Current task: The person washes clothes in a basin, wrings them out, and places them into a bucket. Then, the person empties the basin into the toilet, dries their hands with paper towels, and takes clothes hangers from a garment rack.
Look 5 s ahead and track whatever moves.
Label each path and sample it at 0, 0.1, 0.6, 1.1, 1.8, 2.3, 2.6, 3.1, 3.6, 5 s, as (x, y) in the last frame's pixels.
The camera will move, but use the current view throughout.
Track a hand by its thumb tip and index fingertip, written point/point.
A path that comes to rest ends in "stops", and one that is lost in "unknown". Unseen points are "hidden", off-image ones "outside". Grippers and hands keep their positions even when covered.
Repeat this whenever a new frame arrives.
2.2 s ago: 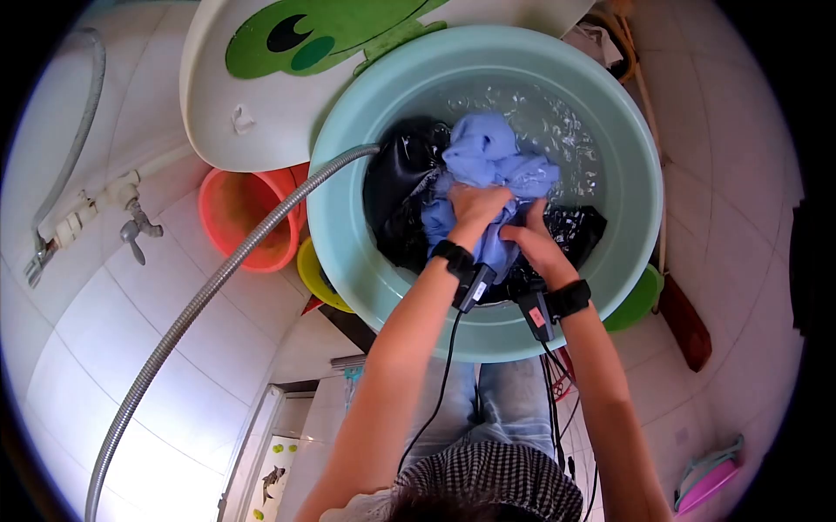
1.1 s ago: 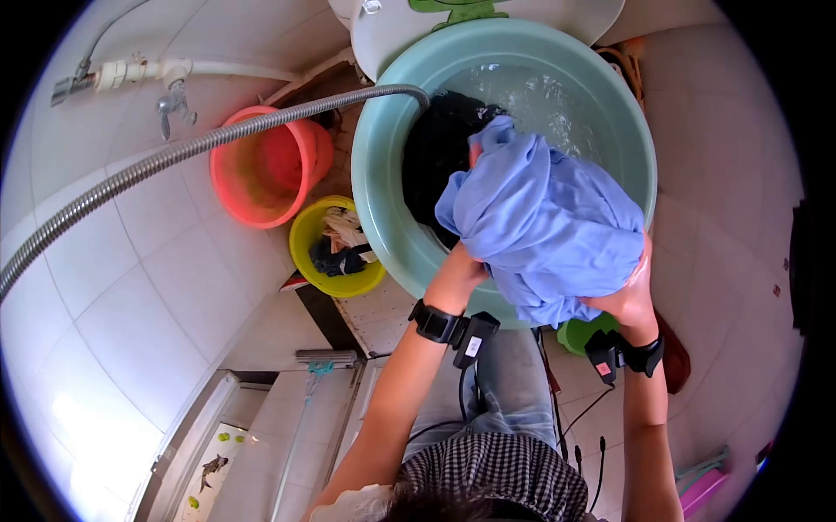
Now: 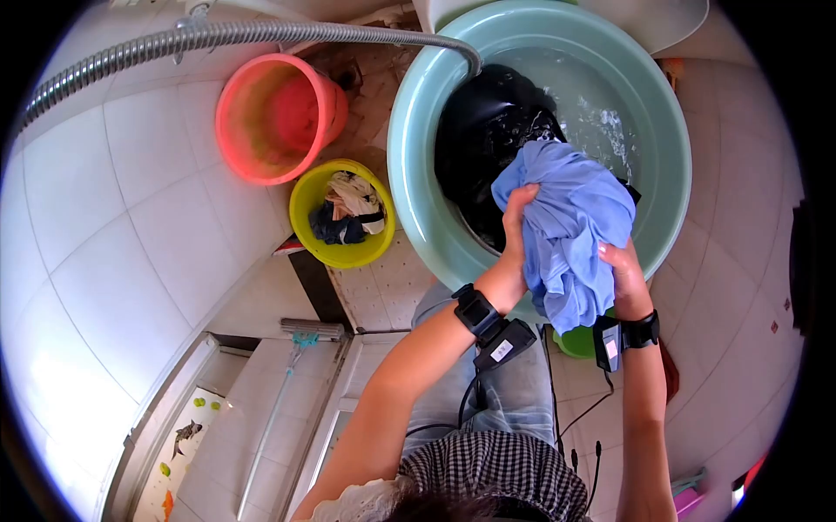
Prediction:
light blue garment: (564, 228) (558, 224) (304, 299) (335, 221) stops
black garment: (486, 137) (486, 137) (486, 137) (486, 137) (528, 164) (533, 165) (533, 174) (554, 164) (551, 169) (563, 180)
left hand: (529, 184)/(568, 179) (510, 191)/(547, 177) (267, 328)/(242, 302) (290, 266)/(262, 260) (545, 197)/(546, 148) (524, 221)/(543, 146) (556, 208)/(551, 142) (568, 207)/(565, 158) (572, 211)/(532, 136) (520, 212)/(542, 184)
right hand: (596, 244)/(588, 199) (584, 242)/(581, 193) (543, 236)/(550, 211) (555, 217)/(591, 188) (567, 211)/(581, 199) (553, 199)/(616, 167) (569, 170)/(584, 164) (597, 182)/(600, 175) (577, 171)/(582, 168) (660, 209)/(626, 171)

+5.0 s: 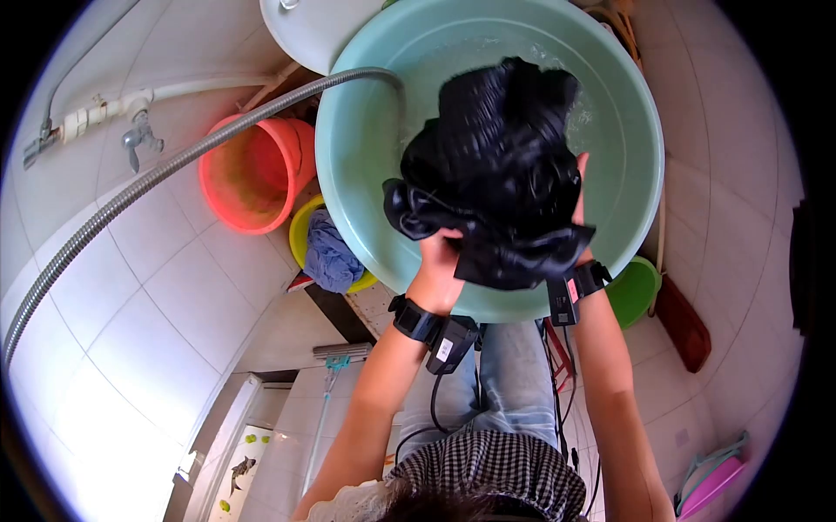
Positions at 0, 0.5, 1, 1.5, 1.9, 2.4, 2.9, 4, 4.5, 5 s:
black garment: (496, 172) (499, 196) (504, 181) (503, 189) (472, 182) (277, 308) (337, 237) (337, 237) (337, 237) hidden
left hand: (445, 224)/(465, 187) (442, 214)/(449, 182) (474, 212)/(476, 198) (468, 217)/(468, 205) (428, 234)/(426, 219) (273, 353)/(269, 346) (295, 315)/(283, 312) (290, 386)/(261, 374) outside unknown
right hand: (606, 175)/(547, 146) (575, 148)/(527, 147) (542, 147)/(521, 144) (541, 166)/(526, 152) (526, 148)/(493, 153) (535, 195)/(525, 185) (518, 184)/(512, 181) (724, 362)/(734, 353) unknown

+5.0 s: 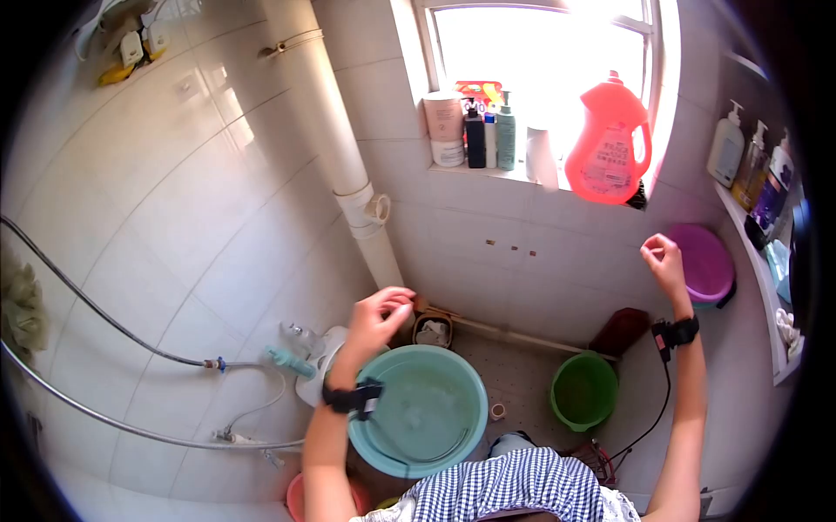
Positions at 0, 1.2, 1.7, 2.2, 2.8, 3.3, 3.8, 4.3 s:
white paper roll: (541, 157) (522, 164) (487, 230) (511, 251) (549, 172) (539, 143) (537, 154) (537, 154)
white paper towel sheet: hidden hidden (530, 220) (559, 228) (615, 208) (604, 256) (562, 238) (473, 290)
left hand: (407, 312)/(409, 299) (532, 176)/(504, 158) (457, 210)/(486, 209) (503, 229)/(512, 235) (566, 179)/(535, 153) (559, 153)/(523, 127) (557, 239)/(552, 240) (464, 291)/(460, 290)
right hand: (642, 248)/(644, 247) (519, 187)/(531, 159) (539, 196)/(536, 191) (572, 183)/(559, 195) (616, 229)/(622, 231) (612, 254)/(614, 246) (564, 204)/(564, 200) (465, 225)/(464, 226)

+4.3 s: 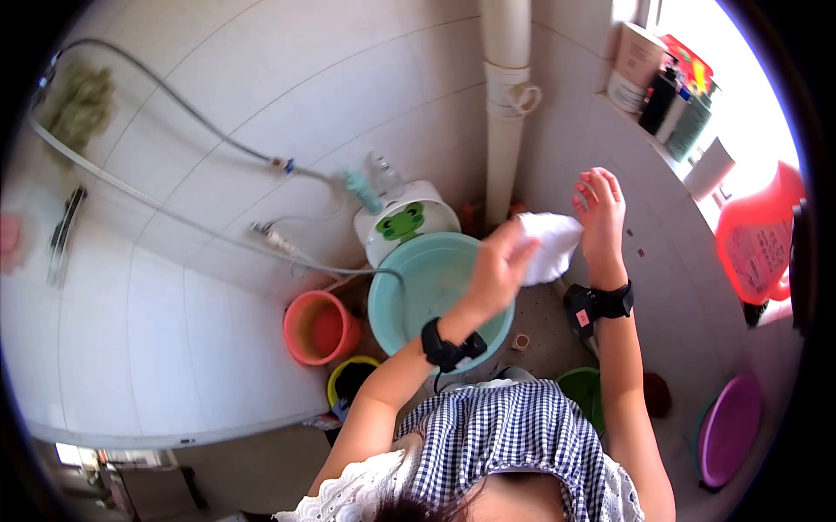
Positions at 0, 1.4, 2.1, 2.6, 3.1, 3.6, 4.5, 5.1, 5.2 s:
white paper towel sheet: (549, 245) (466, 244) (476, 249) (451, 234) (455, 211) (430, 255) (440, 224) (445, 278) (479, 250)
left hand: (539, 239)/(537, 234) (511, 305)/(475, 261) (482, 289)/(485, 277) (451, 269)/(447, 262) (469, 266)/(459, 235) (397, 243)/(410, 229) (399, 230)/(444, 210) (394, 204)/(426, 176) (412, 204)/(430, 174)
right hand: (592, 172)/(590, 172) (495, 86)/(488, 90) (529, 78)/(527, 85) (488, 99)/(486, 108) (457, 111)/(460, 123) (424, 241)/(405, 202) (443, 219)/(427, 228) (458, 281)/(431, 279) (488, 240)/(472, 219)

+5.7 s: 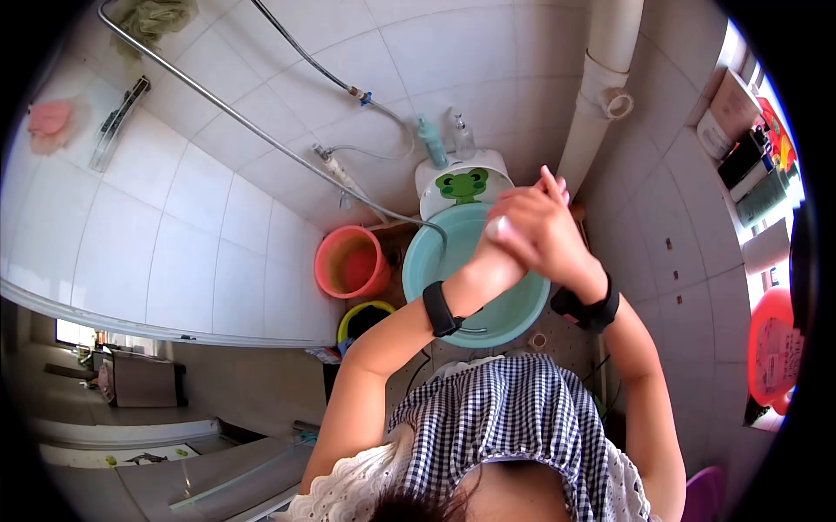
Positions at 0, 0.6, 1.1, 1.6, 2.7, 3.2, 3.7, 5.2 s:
white paper towel sheet: (498, 228) (541, 223) (547, 221) (606, 233) hidden hidden hidden hidden
flexible metal shower hose: (264, 138) (264, 138) (264, 138) (264, 138) (264, 138) (264, 138) (264, 138) (341, 249)
left hand: (543, 231)/(547, 202) (536, 197)/(521, 174) (535, 222)/(513, 167) (439, 271)/(423, 246) unknown
right hand: (508, 228)/(507, 217) (553, 197)/(544, 170) (561, 189)/(538, 222) (615, 221)/(609, 220) unknown

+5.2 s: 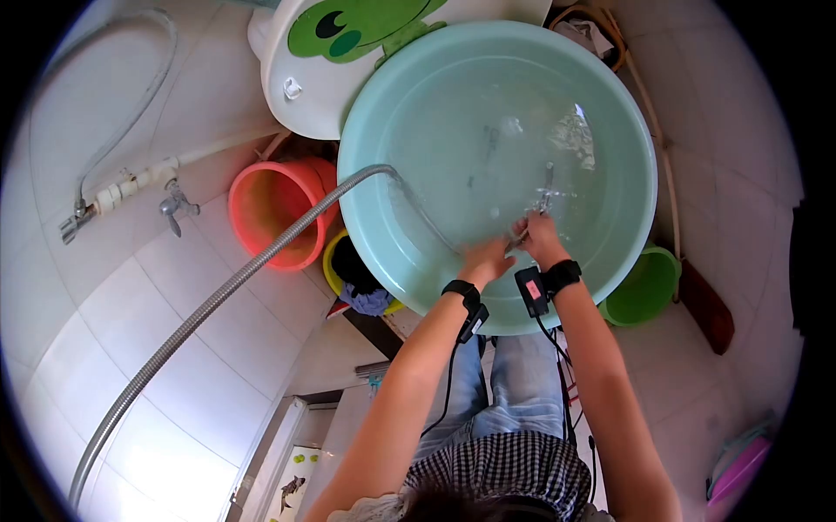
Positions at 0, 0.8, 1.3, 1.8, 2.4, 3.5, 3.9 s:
flexible metal shower hose: (242, 277) (225, 233) (247, 265) (238, 249) (284, 294) (288, 271) (285, 265)
large teal basin: (496, 177) (496, 177) (480, 190) (479, 205) (525, 266) (557, 284) (552, 283)
left hand: (509, 263)/(503, 244) (314, 241)/(318, 243) (355, 245)/(362, 236) (351, 246)/(358, 239) (403, 275)/(409, 283) (434, 260)/(440, 267) (433, 253)/(439, 262)
right hand: (524, 211)/(521, 218) (614, 204)/(616, 198) (631, 165)/(636, 154) (633, 202)/(635, 192) (652, 289)/(657, 280) (675, 315)/(679, 307) (675, 316)/(679, 308)

